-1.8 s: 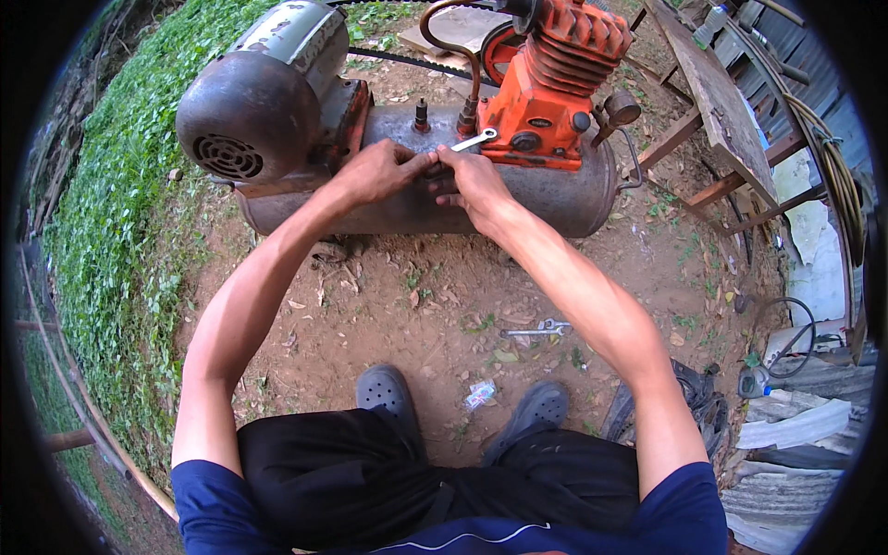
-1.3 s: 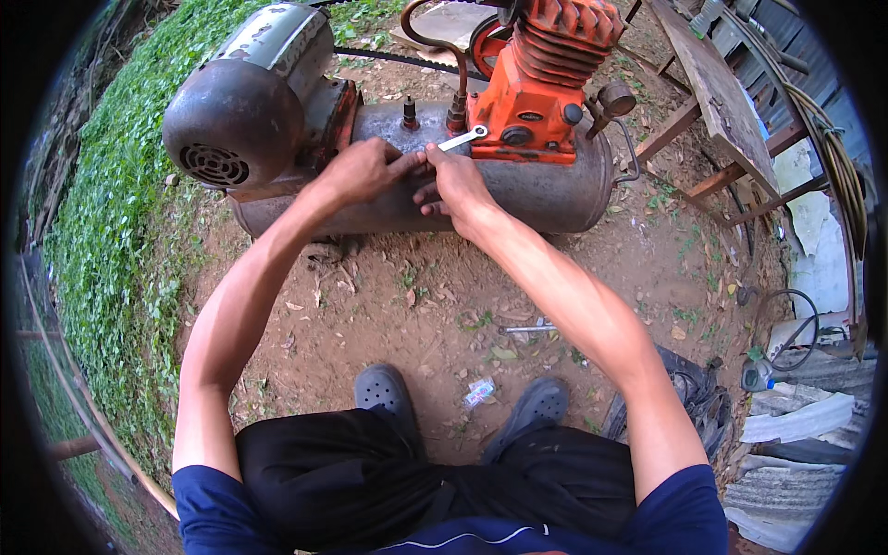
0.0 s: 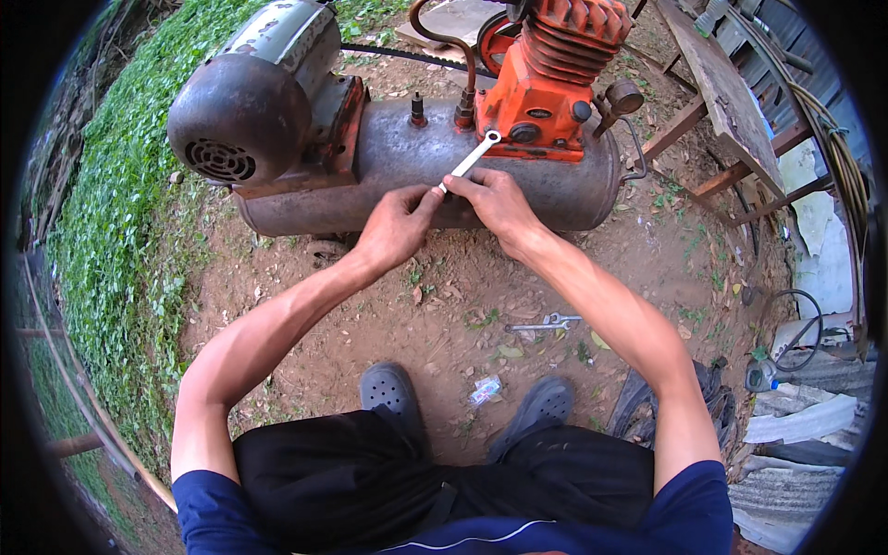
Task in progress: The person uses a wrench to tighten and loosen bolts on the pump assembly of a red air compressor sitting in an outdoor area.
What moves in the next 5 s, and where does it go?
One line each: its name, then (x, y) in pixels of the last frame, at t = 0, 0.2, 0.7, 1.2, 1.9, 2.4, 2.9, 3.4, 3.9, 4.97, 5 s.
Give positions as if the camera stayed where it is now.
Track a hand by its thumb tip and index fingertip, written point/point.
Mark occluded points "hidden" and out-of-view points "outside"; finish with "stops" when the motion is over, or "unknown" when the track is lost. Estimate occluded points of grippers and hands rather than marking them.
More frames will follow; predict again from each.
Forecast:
silver combination wrench: (463, 166) (461, 153) (453, 148) (450, 138) (522, 166) (516, 152) (453, 149) (448, 144) (445, 147) (530, 159) (528, 161)
left hand: (441, 189)/(439, 201) (433, 168)/(421, 178) (424, 163)/(415, 168) (419, 146)/(399, 171) (586, 206)/(587, 215) (537, 179)/(553, 189) (431, 168)/(426, 197) (424, 157)/(406, 186) (422, 155)/(403, 185) (500, 228)/(488, 213) (493, 221)/(482, 208)
right hand: (450, 180)/(447, 191) (445, 164)/(441, 178) (435, 159)/(430, 170) (428, 143)/(414, 161) (556, 158)/(549, 182) (528, 166)/(522, 187) (440, 158)/(430, 176) (435, 150)/(419, 163) (430, 150)/(416, 173) (536, 178)/(546, 182) (534, 180)/(540, 189)

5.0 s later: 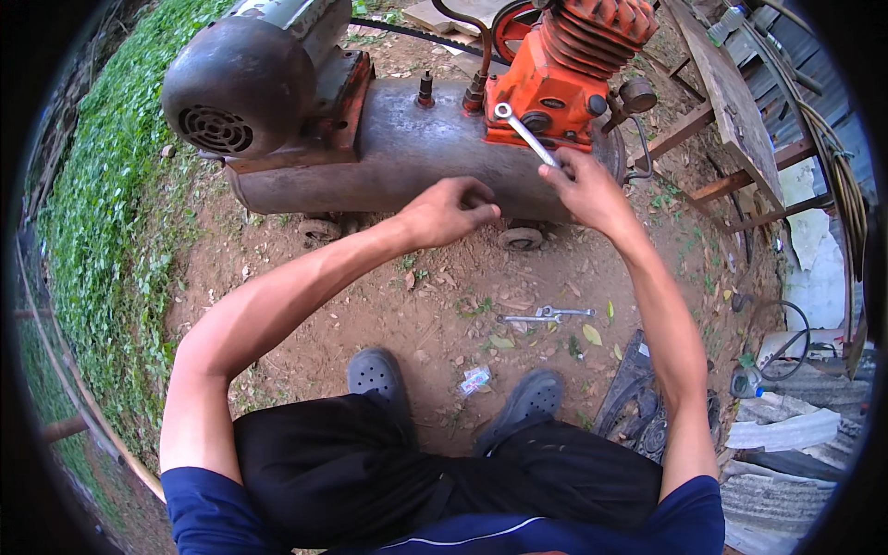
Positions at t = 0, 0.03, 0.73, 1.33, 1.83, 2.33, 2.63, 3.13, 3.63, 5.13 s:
silver combination wrench: (537, 147) (535, 148) (534, 173) (525, 168) (520, 165) (488, 180) (455, 168) (440, 148) (508, 171) (449, 146)
left hand: (502, 215)/(489, 199) (495, 207)/(483, 193) (490, 120)/(492, 115) (482, 127)/(487, 130) (493, 126)/(490, 134) (479, 121)/(479, 131) (468, 111)/(477, 132) (457, 119)/(455, 131) (484, 119)/(487, 142) (483, 114)/(469, 133)
right hand: (542, 167)/(551, 171) (541, 168)/(545, 178) (534, 183)/(521, 186) (523, 183)/(526, 189) (516, 179)/(514, 190) (484, 185)/(479, 194) (451, 162)/(433, 168) (442, 134)/(423, 132) (512, 177)/(498, 207) (448, 141)/(419, 144)

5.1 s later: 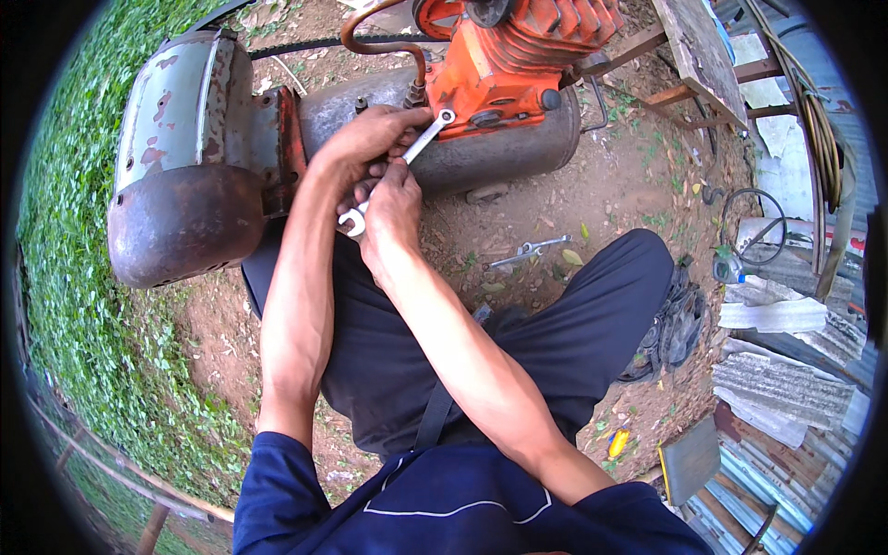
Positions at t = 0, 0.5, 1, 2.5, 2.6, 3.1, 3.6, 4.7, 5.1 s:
silver combination wrench: (404, 161) (406, 163) (405, 167) (504, 166) (499, 175) (438, 179) (477, 170) (493, 174) (443, 180)
left hand: (427, 114)/(419, 140) (422, 116)/(428, 126) (392, 126)/(384, 127) (434, 119)/(420, 116) (425, 121)/(414, 121) (413, 103)/(416, 113) (420, 110)/(423, 123) (427, 104)/(431, 122) (428, 104)/(434, 123)
right hand: (400, 156)/(374, 170) (407, 154)/(375, 169) (410, 159)/(381, 175) (519, 177)/(522, 202) (512, 187)/(509, 210) (436, 189)/(417, 212) (490, 179)/(490, 211) (503, 192)/(507, 219) (440, 192)/(425, 218)

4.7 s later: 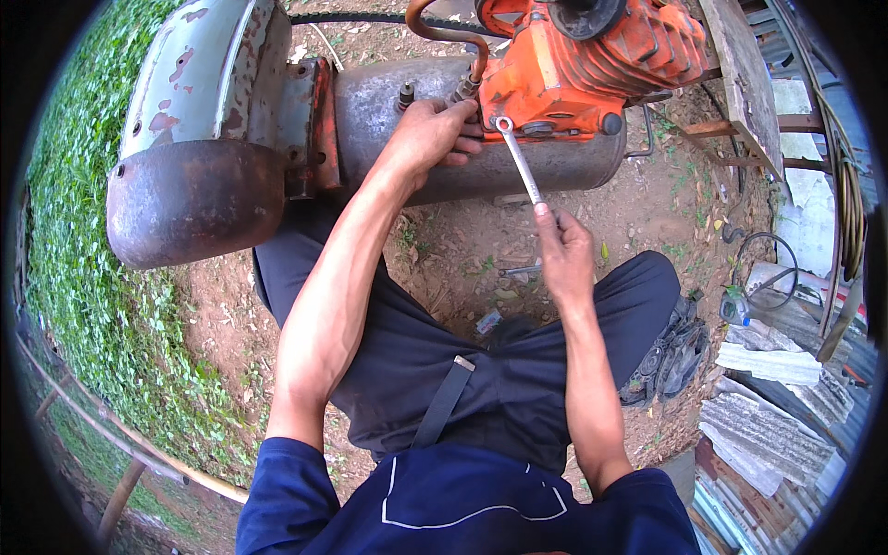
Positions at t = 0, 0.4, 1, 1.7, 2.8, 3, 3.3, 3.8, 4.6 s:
silver combination wrench: (531, 186) (481, 184) (501, 181) (534, 167) (553, 159) (548, 168) (487, 183) (536, 170) (492, 181)
left hand: (475, 101)/(475, 119) (477, 101)/(478, 121) (488, 112)/(475, 122) (489, 114)/(476, 122) (480, 101)/(477, 120) (479, 100)/(475, 120) (478, 100)/(475, 119) (482, 110)/(477, 121) (473, 107)/(473, 121)
right hand: (540, 206)/(538, 234) (475, 197)/(455, 221) (501, 194)/(490, 237) (545, 174)/(556, 219) (571, 169)/(580, 204) (566, 187)/(560, 230) (491, 204)/(466, 229) (551, 178)/(548, 210) (498, 207)/(475, 226)

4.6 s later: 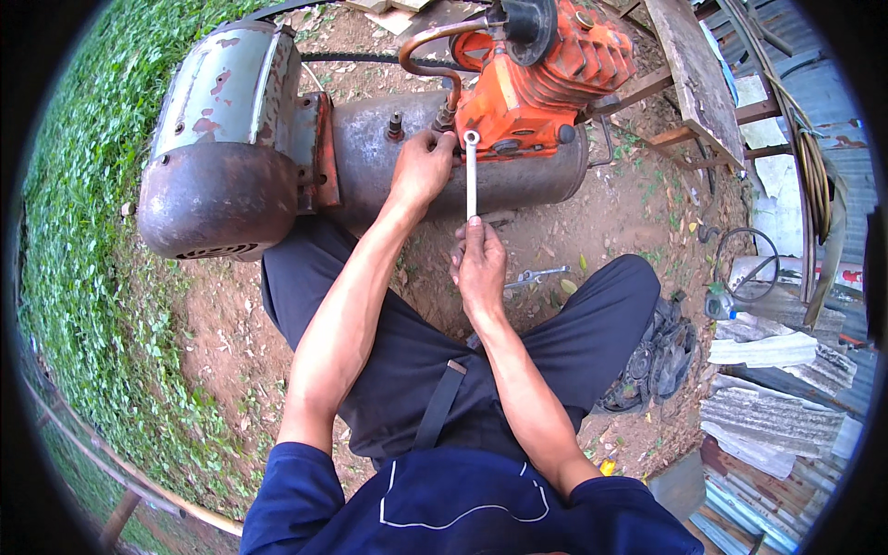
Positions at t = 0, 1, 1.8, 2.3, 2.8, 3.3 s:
silver combination wrench: (472, 197) (432, 178) (484, 194) (524, 177) (462, 200) (501, 195)
right hand: (478, 219)/(459, 238) (417, 185)/(391, 192) (490, 204)/(491, 244) (534, 193)/(538, 222) (462, 216)/(442, 233) (516, 206)/(510, 230)

